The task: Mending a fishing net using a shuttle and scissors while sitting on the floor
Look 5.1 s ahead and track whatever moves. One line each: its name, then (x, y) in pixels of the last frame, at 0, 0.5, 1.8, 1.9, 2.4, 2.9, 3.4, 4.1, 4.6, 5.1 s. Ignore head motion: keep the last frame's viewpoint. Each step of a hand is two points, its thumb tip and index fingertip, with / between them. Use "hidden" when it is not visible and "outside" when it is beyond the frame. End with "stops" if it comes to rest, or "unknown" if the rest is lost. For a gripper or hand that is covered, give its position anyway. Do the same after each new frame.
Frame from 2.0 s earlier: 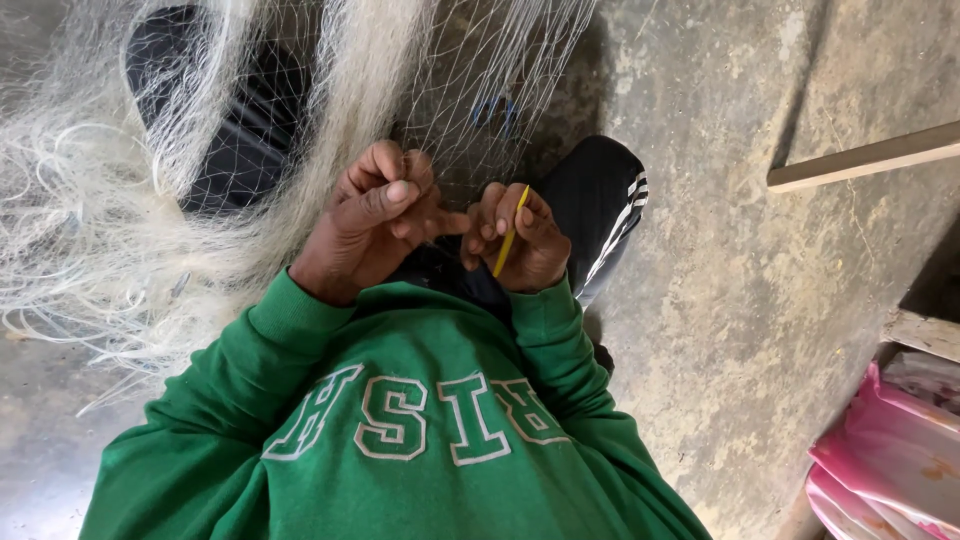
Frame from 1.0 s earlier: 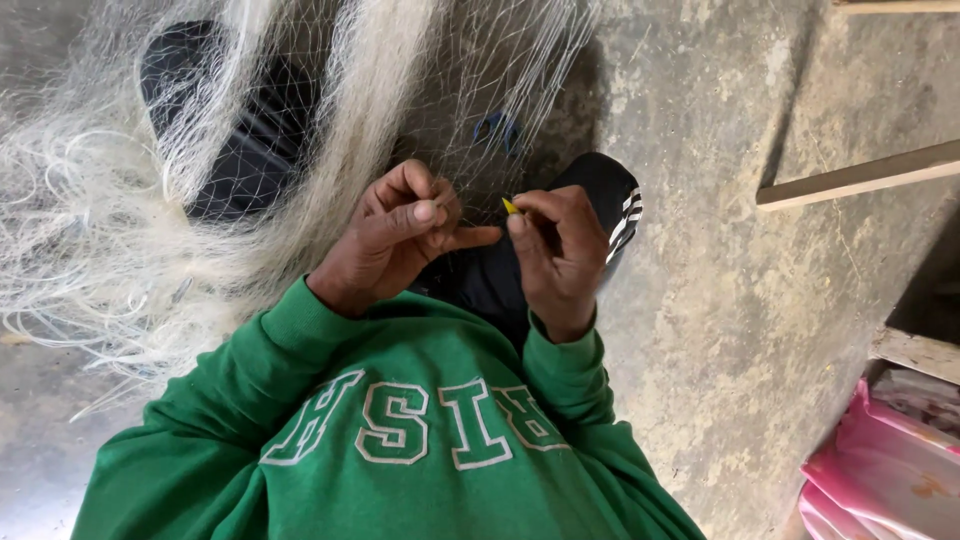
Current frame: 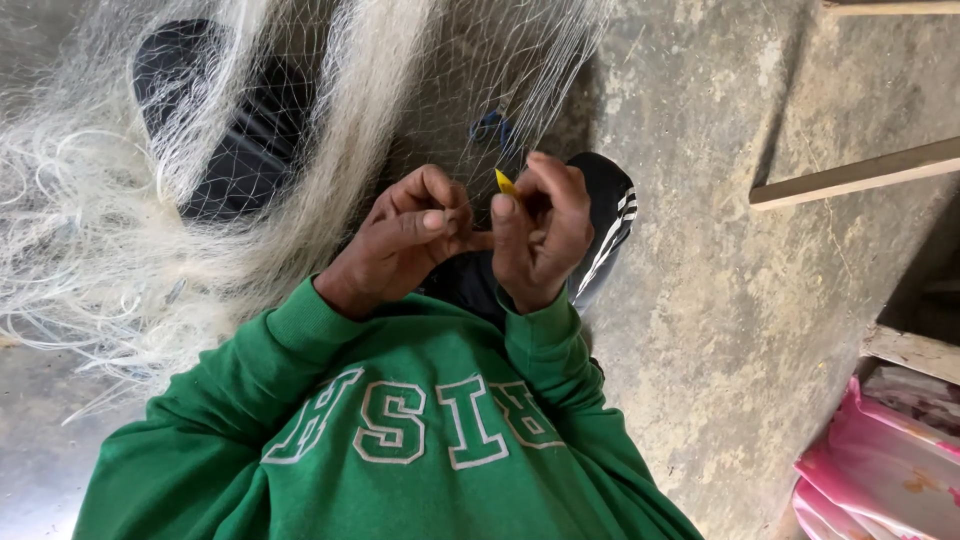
yellow netting shuttle: (511, 195) (583, 449) (487, 216) (490, 222) (536, 443) (479, 429) (507, 222) (480, 224) (553, 439) (560, 447)
left hand: (445, 218)/(449, 199) (449, 213)/(432, 192) (467, 200)/(466, 216) (470, 197)/(466, 209) (444, 178)/(444, 201) (494, 240)/(455, 213) (479, 248)/(462, 206) (460, 201)/(466, 215) (484, 202)/(452, 203) (479, 187)/(451, 192)
right hand: (507, 196)/(535, 160) (568, 444)/(557, 438) (469, 215)/(485, 198) (477, 214)/(485, 204) (521, 432)/(509, 437) (474, 423)/(454, 430) (512, 216)/(512, 214) (473, 228)/(474, 211) (579, 471)/(567, 470) (561, 491)/(546, 500)

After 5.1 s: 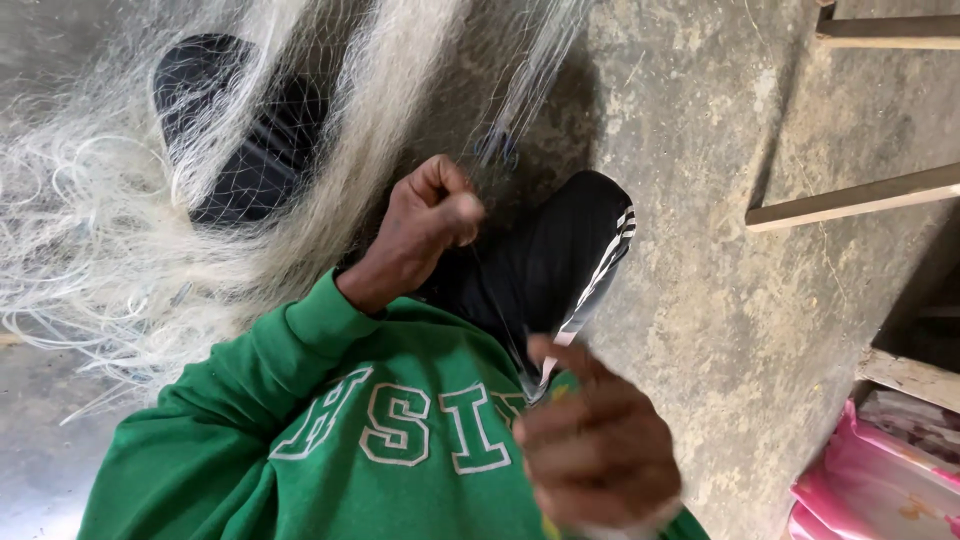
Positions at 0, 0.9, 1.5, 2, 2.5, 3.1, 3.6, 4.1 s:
yellow netting shuttle: (555, 457) (470, 195) (502, 477) (470, 267) (473, 237) (476, 197) (436, 412) (470, 347)
left hand: (482, 203)/(455, 208) (442, 183)/(476, 208) (486, 220)/(445, 206) (433, 183)/(469, 194) (454, 188)/(463, 194) (446, 170)/(489, 206) (462, 210)/(453, 187) (446, 226)/(443, 179)
right hand: (555, 501)/(540, 510) (486, 199)/(468, 164) (499, 482)/(474, 479) (484, 265)/(465, 255) (503, 198)/(478, 167) (482, 195)/(477, 177) (432, 409)/(421, 408) (477, 365)/(464, 345)

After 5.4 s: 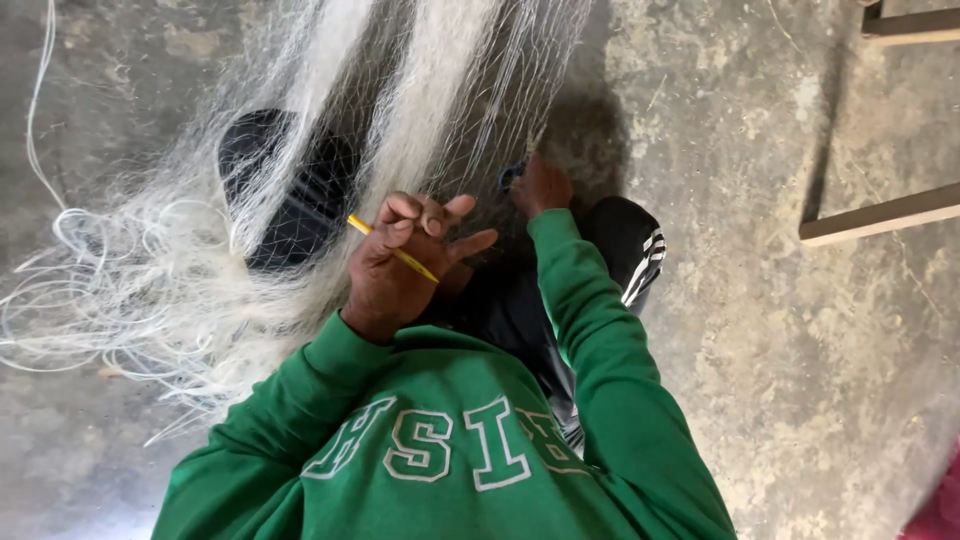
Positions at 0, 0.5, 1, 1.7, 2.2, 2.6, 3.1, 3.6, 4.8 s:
yellow netting shuttle: (393, 249) (379, 254) (408, 251) (412, 264) (415, 273) (412, 270) (413, 270) (417, 270) (337, 298)
blue-handled scissors: (519, 168) (544, 160) (605, 287) (598, 290) (571, 278) (573, 272) (571, 275) (568, 271) (488, 272)
white fishing net: (382, 162) (367, 169) (379, 173) (381, 180) (376, 184) (376, 187) (377, 188) (379, 187) (323, 186)
left hand: (407, 226)/(412, 217) (396, 233)/(401, 216) (435, 233)/(438, 221) (436, 243)/(448, 235) (442, 254)/(451, 245) (435, 249)/(451, 237) (433, 251)/(450, 239) (440, 247)/(454, 238) (385, 274)/(394, 283)
right hand: (512, 181)/(532, 172) (541, 178)/(537, 164) (615, 314)/(616, 276) (598, 308)/(617, 269) (579, 277)/(589, 262) (584, 274)/(595, 260) (582, 277)/(592, 262) (578, 276)/(589, 260) (494, 278)/(514, 246)

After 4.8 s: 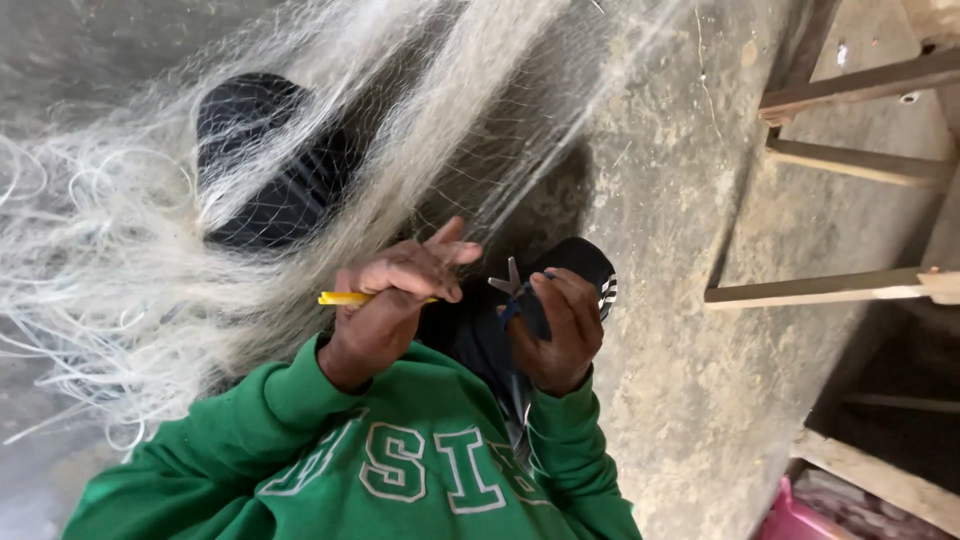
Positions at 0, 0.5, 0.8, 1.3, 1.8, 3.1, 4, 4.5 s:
yellow netting shuttle: (372, 299) (388, 312) (361, 326) (374, 386) (377, 352) (398, 268) (567, 289) (606, 352)
blue-handled scissors: (519, 295) (506, 305) (509, 300) (501, 319) (506, 313) (579, 215) (513, 205) (513, 205)
white fishing net: (382, 180) (368, 201) (376, 200) (387, 192) (403, 193) (440, 164) (458, 115) (456, 113)
left hand: (423, 282)/(441, 293) (432, 308)/(431, 319) (421, 305)/(430, 323) (434, 365)/(460, 381) (452, 347)/(451, 359) (437, 256)/(438, 256) (610, 308)/(625, 313) (646, 357)/(669, 310)
right hand: (508, 301)/(535, 274) (491, 299)/(526, 281) (487, 307)/(523, 283) (479, 322)/(520, 290) (490, 313)/(520, 290) (570, 227)/(583, 213) (693, 264)/(620, 210) (628, 239)/(610, 246)

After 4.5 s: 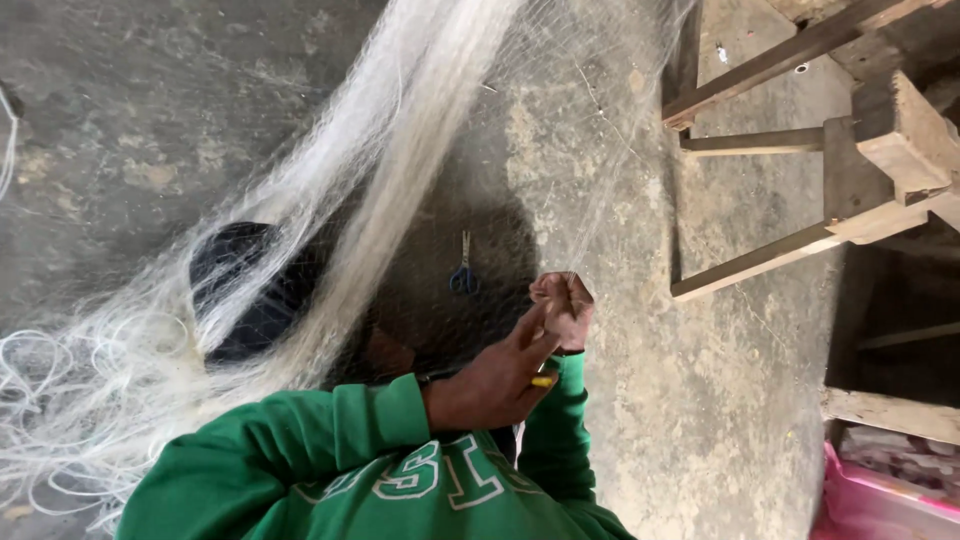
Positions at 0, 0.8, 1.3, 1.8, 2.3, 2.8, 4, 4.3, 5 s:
yellow netting shuttle: (537, 381) (470, 331) (448, 314) stops
white fishing net: (375, 225) (378, 230) (364, 261) (315, 289) (338, 285) (348, 264) (413, 255) (419, 250) (454, 225)
left hand: (565, 378)/(574, 334) (501, 358)/(504, 342) (479, 344)/(487, 321) (416, 241)/(393, 207) (544, 394)/(551, 376) (437, 292)/(422, 264) (500, 401)/(505, 381) (480, 352)/(490, 326) (644, 181)/(631, 172)
right hand: (552, 276)/(541, 286) (593, 293)/(578, 312) (593, 301)/(579, 315) (593, 306)/(575, 312) (548, 318)/(538, 305) (567, 349)/(561, 335) (630, 358)/(631, 362) (628, 357)/(631, 368) (636, 383)/(640, 386)

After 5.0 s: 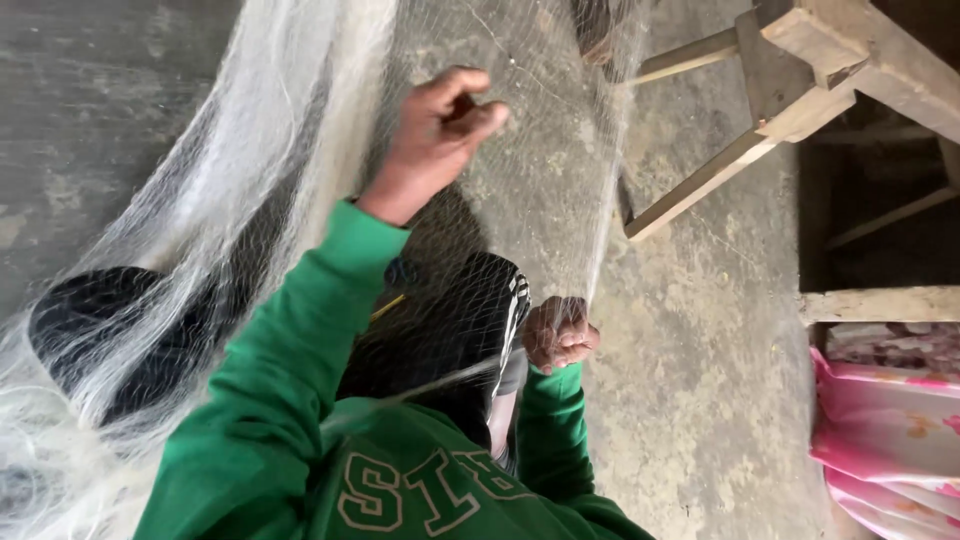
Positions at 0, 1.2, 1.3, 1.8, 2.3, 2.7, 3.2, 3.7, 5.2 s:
white fishing net: (307, 210) (285, 107) (284, 114) (281, 177) (242, 167) (259, 148) (248, 153) (253, 174) (254, 192)
left hand: (506, 112)/(494, 106) (272, 120)/(279, 135) (295, 143)/(304, 148) (370, 227)/(371, 188) (398, 237)/(395, 192) (358, 195)/(349, 181) (360, 181)/(334, 167) (403, 206)/(376, 224) (299, 233)/(318, 229)
right hand: (565, 340)/(569, 342) (570, 309)/(573, 312) (570, 313)/(576, 314) (513, 251)/(527, 223) (455, 159)/(435, 121) (550, 183)/(546, 178) (516, 200)/(513, 192) (520, 206)/(515, 199) (422, 224)/(415, 201)

